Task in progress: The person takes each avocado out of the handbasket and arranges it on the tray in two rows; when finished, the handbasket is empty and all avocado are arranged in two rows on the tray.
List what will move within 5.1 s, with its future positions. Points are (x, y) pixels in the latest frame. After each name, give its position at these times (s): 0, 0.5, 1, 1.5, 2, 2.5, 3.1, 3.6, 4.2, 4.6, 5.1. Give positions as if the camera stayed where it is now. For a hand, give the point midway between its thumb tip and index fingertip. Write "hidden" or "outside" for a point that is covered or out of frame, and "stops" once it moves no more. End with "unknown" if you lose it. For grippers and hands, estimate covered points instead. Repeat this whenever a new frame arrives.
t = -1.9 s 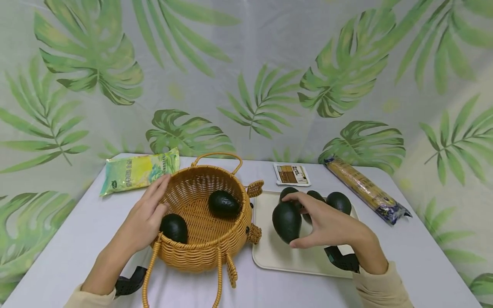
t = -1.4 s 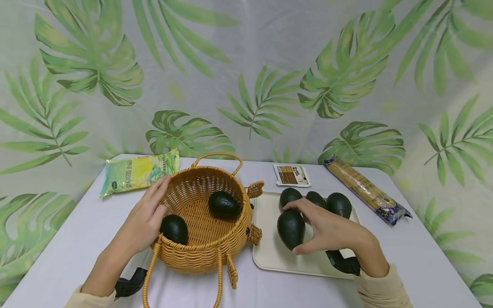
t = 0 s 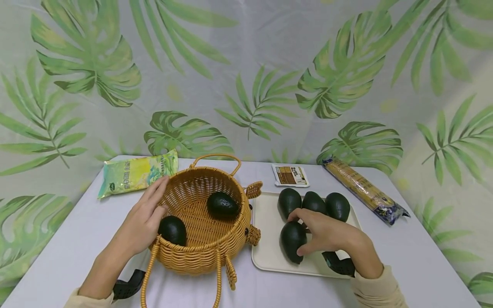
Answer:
right hand: (294, 235) (297, 232) (295, 234) (298, 233) (295, 234) (295, 226) (282, 202) (262, 189) (241, 184) (227, 181) (211, 182)

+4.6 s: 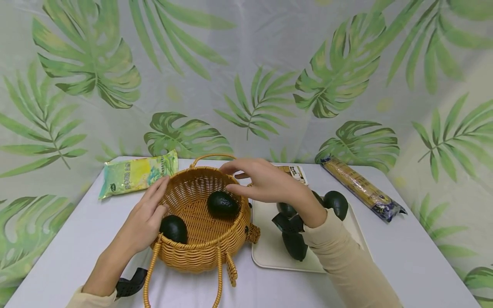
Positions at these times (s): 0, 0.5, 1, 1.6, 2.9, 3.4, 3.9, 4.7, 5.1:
right hand: (227, 180) (211, 181) (197, 183) (181, 188) (178, 207) (177, 216) (179, 222) (182, 236) (182, 236)

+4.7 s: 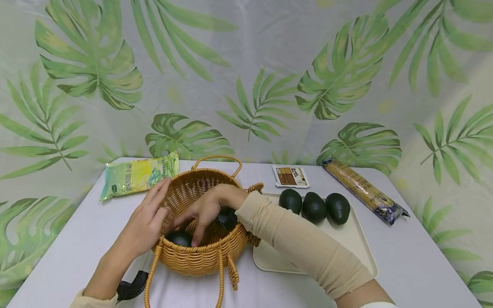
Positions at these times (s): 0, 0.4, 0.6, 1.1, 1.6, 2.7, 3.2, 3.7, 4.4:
dark green avocado: (180, 240) (180, 239) (180, 239) (176, 238) (175, 237) (180, 234) (181, 223) (187, 217) (189, 213)
right hand: (183, 238) (183, 238) (183, 238) (180, 237) (180, 237) (182, 233) (182, 221) (187, 213) (191, 208)

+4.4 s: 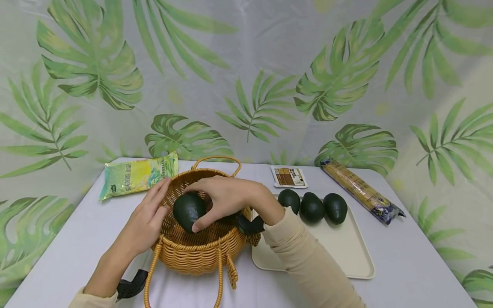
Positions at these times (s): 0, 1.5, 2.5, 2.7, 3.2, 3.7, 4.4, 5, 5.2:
dark green avocado: (190, 212) (206, 211) (235, 212) (242, 208) (256, 208) (271, 213) (301, 210) (318, 212) (318, 213)
right hand: (191, 207) (209, 207) (241, 207) (247, 205) (262, 205) (276, 211) (305, 209) (321, 210) (323, 211)

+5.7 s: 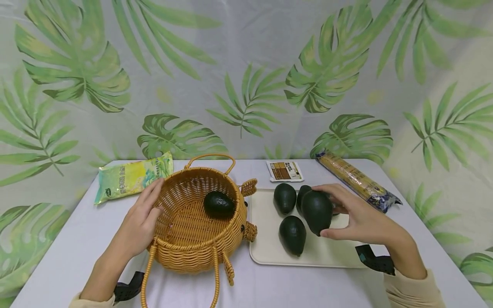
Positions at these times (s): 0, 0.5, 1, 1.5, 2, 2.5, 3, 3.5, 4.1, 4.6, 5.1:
dark green avocado: (317, 212) (317, 216) (317, 222) (316, 227) (316, 232) (313, 234) (315, 234) (314, 241) stops
right hand: (318, 208) (318, 212) (319, 218) (320, 223) (320, 228) (319, 228) (320, 228) (322, 227) (316, 212) (311, 198) (294, 188)

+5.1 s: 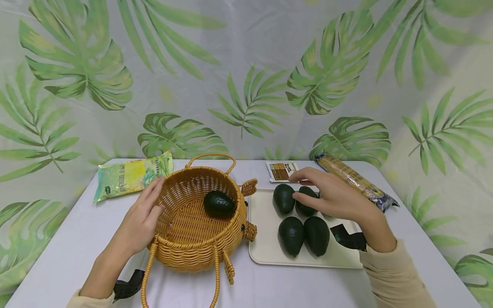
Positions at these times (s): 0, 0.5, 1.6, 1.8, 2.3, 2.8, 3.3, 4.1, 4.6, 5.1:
right hand: (294, 188) (278, 182) (246, 180) (239, 181) (223, 183) (209, 186) (203, 190) (201, 196) (205, 201) (209, 201)

